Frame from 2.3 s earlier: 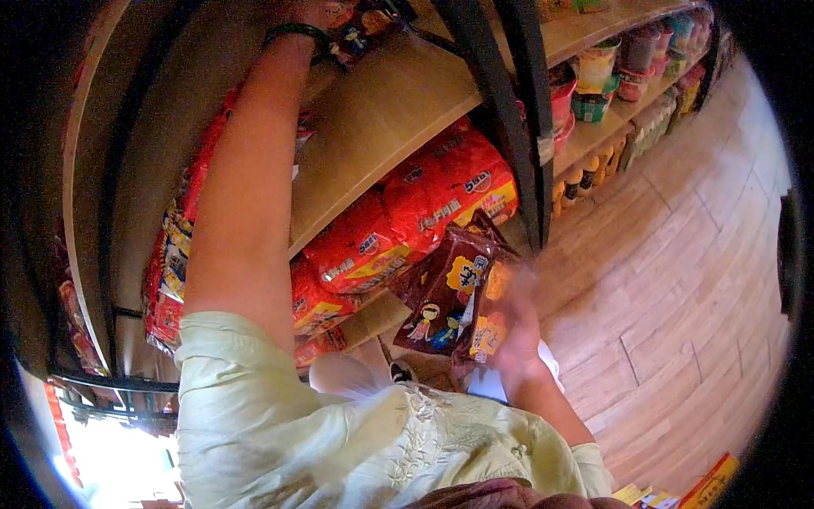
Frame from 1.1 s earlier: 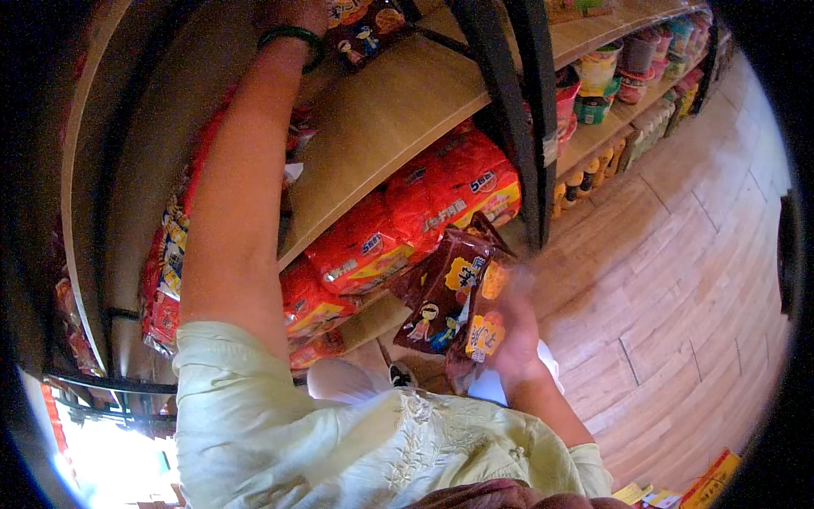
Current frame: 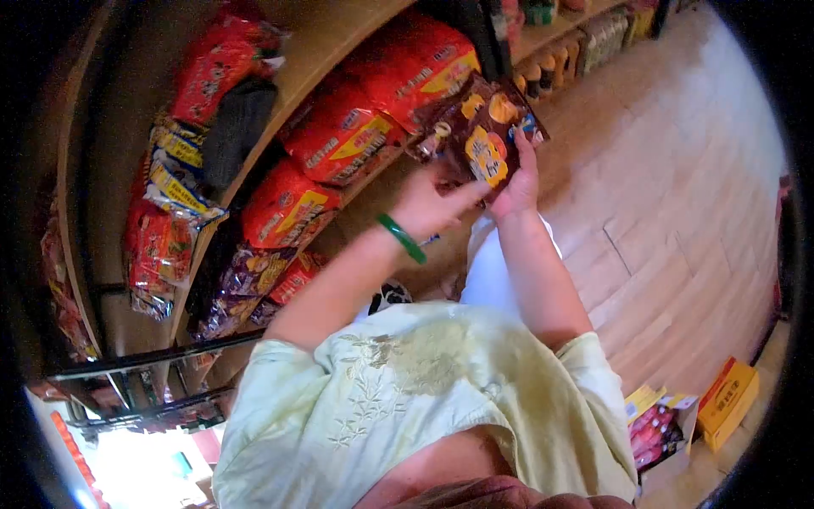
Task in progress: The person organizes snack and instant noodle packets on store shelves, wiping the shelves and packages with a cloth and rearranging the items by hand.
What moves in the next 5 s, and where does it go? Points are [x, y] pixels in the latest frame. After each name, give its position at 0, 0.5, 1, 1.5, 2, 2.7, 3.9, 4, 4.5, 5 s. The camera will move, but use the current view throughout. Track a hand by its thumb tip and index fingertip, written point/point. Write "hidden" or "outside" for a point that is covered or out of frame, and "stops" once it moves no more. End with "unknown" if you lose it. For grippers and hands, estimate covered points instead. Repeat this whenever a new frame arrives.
brown snack packet: [493, 140] [478, 97] outside outside outside hidden outside outside hidden hidden
brown snack packet: [452, 127] [468, 168] [468, 153] [463, 151] [460, 153] [486, 149] [460, 117] [426, 72] outside outside
brown snack packet: hidden hidden [422, 136] [419, 139] [416, 139] hidden [497, 174] [479, 155] [464, 142] [456, 137]
left hand: [485, 187]/[475, 174] [442, 90]/[429, 73] outside outside outside [442, 177]/[413, 157] [430, 126]/[413, 103] [395, 84]/[391, 64] outside outside
right hand: [523, 131]/[491, 118] [535, 136]/[498, 118] [496, 155]/[481, 138] [490, 154]/[472, 139] [489, 153]/[472, 140] [515, 150]/[496, 132] [530, 150]/[500, 123] [523, 150]/[493, 126] [506, 147]/[484, 126] [497, 144]/[473, 125]

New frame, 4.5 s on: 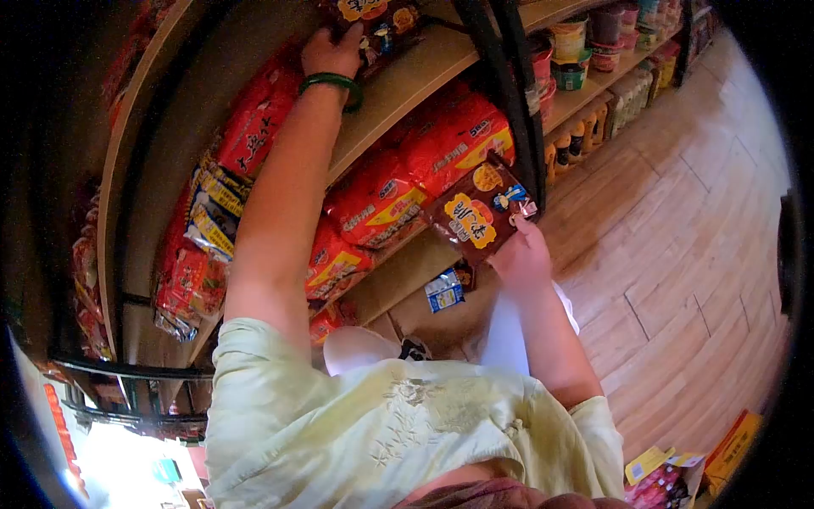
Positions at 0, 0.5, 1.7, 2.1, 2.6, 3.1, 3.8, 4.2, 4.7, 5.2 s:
brown snack packet: [375, 20] [383, 18] [385, 56] hidden hidden hidden hidden hidden hidden hidden
brown snack packet: [481, 210] [469, 194] [491, 214] [420, 106] [394, 22] [399, 26] [379, 10] [375, 4] [368, 12] hidden
left hand: [362, 27]/[334, 31] [380, 24]/[349, 34] [474, 241]/[475, 227] [368, 116]/[352, 105] outside [360, 16]/[333, 15] [410, 36]/[429, 30] [398, 36]/[411, 17] [385, 38]/[394, 29] [458, 141]/[454, 128]
right hand: [520, 216]/[501, 194] [511, 212]/[491, 192] [514, 218]/[510, 194] [515, 219]/[499, 205] [502, 214]/[484, 205] [496, 215]/[479, 206] [498, 212]/[482, 206] [503, 216]/[490, 208] [498, 215]/[483, 209] [550, 216]/[533, 211]

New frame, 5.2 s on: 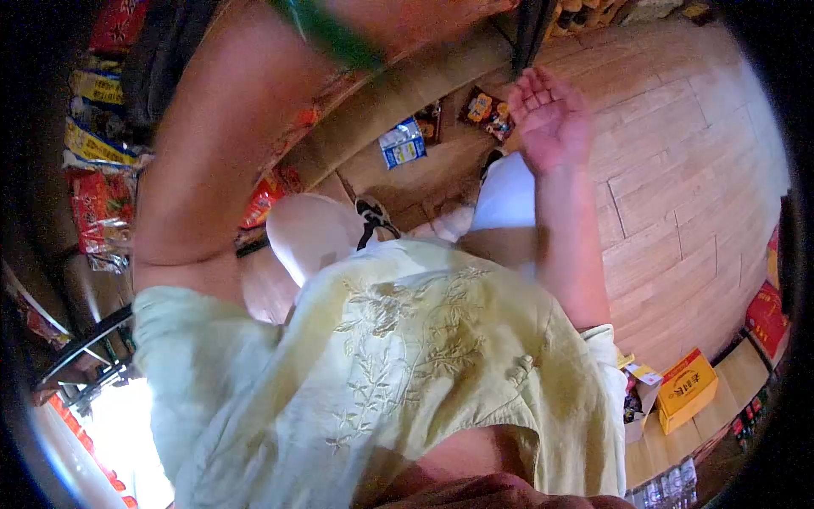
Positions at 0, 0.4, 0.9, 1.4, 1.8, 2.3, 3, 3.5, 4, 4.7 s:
blue raccoon noodle packet: [402, 144] [402, 144] [402, 144] [409, 118] [429, 132] [446, 271] [445, 127] [268, 194] [295, 18] [109, 335]
left hand: outside [409, 160]/[414, 151] [433, 151]/[454, 136] [411, 157]/[412, 151] [386, 140]/[401, 140] [423, 94]/[434, 88] [444, 125]/[448, 116] [380, 130]/[390, 109] [396, 58]/[406, 44] [225, 207]/[227, 169]
right hand: [565, 83]/[543, 72] [590, 88]/[563, 75] [563, 75]/[536, 66] [560, 79]/[534, 69] [523, 84]/[511, 77] [482, 159]/[455, 132] [483, 116]/[473, 98] [485, 104]/[474, 97] [500, 98]/[486, 90] [503, 94]/[483, 87]

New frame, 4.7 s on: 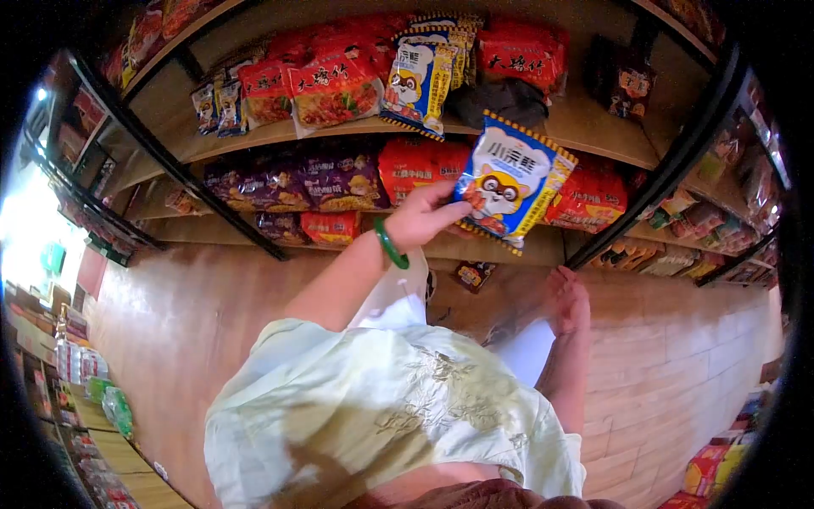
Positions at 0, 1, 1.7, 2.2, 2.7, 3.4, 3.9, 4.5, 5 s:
blue raccoon noodle packet: [513, 181] outside hidden hidden hidden hidden hidden hidden hidden
brown snack packet: [525, 297] [525, 297] [525, 297] [525, 297] [512, 298] [551, 303] [586, 321] [593, 309] [597, 297]
brown snack packet: [473, 274] [473, 274] [473, 274] [473, 274] [473, 274] [473, 274] [473, 274] [453, 285] [483, 285]
left hand: [470, 207]/[480, 193] outside [521, 271]/[532, 267] [493, 299]/[497, 297] [502, 298]/[492, 281] [547, 289]/[554, 292] [499, 295]/[499, 298] [449, 291]/[441, 286] [480, 292]/[471, 294]
right hand: [573, 275]/[561, 266] [568, 274]/[562, 268] [601, 295]/[593, 286] [621, 319]/[615, 309] [619, 312]/[610, 307] [613, 310]/[607, 311] [607, 312]/[603, 315] [610, 308]/[603, 309] [613, 299]/[605, 297]

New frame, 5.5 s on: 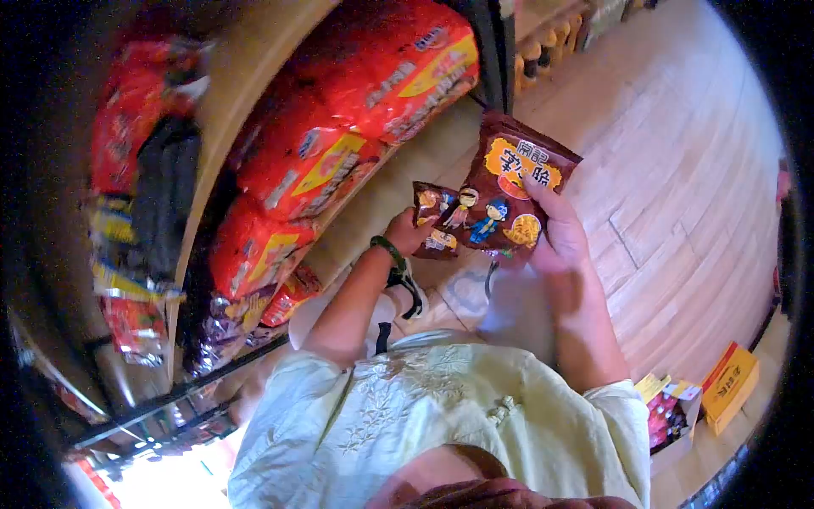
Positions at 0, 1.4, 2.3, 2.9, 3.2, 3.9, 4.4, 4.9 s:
brown snack packet: [511, 188] [461, 122] [454, 106] [462, 103] [458, 109] [465, 172] [488, 115] [470, 101]
brown snack packet: [438, 220] [409, 167] [394, 167] hidden hidden hidden hidden hidden
dark gray cloth: [165, 197] [214, 138] [255, 38] [288, 38] [308, 40] [434, 134] [369, 210] [504, 153]
left hand: [434, 222]/[427, 215] [188, 191]/[182, 160] [236, 66]/[240, 42] outside [283, 93]/[303, 57] [426, 175]/[478, 133] [343, 216]/[356, 188] [490, 218]/[525, 173]
right hand: [530, 176]/[508, 167] [506, 102]/[456, 84] [527, 87]/[482, 67] [539, 78]/[492, 60] [536, 82]/[489, 65] [479, 126]/[452, 132] [565, 95]/[521, 78] [542, 107]/[500, 92]

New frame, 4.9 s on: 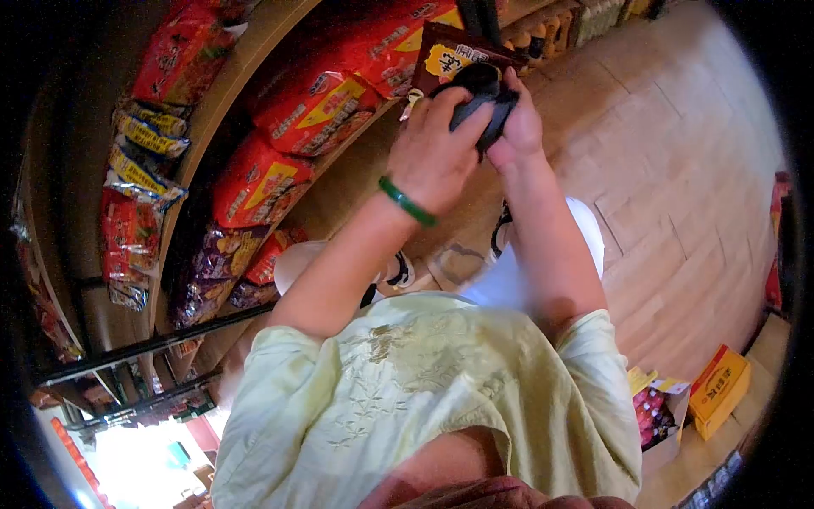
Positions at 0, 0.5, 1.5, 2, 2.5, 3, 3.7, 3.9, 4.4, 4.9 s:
brown snack packet: [455, 70] [486, 77] [556, 118] [538, 128] [519, 140] [525, 116] [487, 74] [538, 72] [567, 105] [573, 99]
brown snack packet: hidden [427, 101] [452, 95] [458, 146] [424, 146] [459, 121] [430, 64] [494, 76] [517, 150] [516, 141]
dark gray cloth: [478, 102] [387, 170] [482, 201] [368, 103] [387, 56] [391, 197] [413, 129] [384, 177] [486, 95] [375, 92]
left hand: [465, 149]/[492, 109] [369, 171]/[374, 149] [456, 207]/[480, 175] [305, 129]/[331, 63] [365, 41]/[377, 16] [374, 201]/[391, 183] [394, 161]/[411, 135] [369, 177]/[382, 158] [448, 135]/[469, 95] [342, 111]/[354, 70]
right hand: [510, 70]/[477, 60] [539, 65]/[504, 45] [563, 81]/[534, 79] [528, 80]/[505, 95] [519, 82]/[485, 72] [530, 73]/[502, 70] [526, 61]/[497, 45] [543, 60]/[514, 39] [507, 71]/[472, 64] [518, 76]/[509, 85]

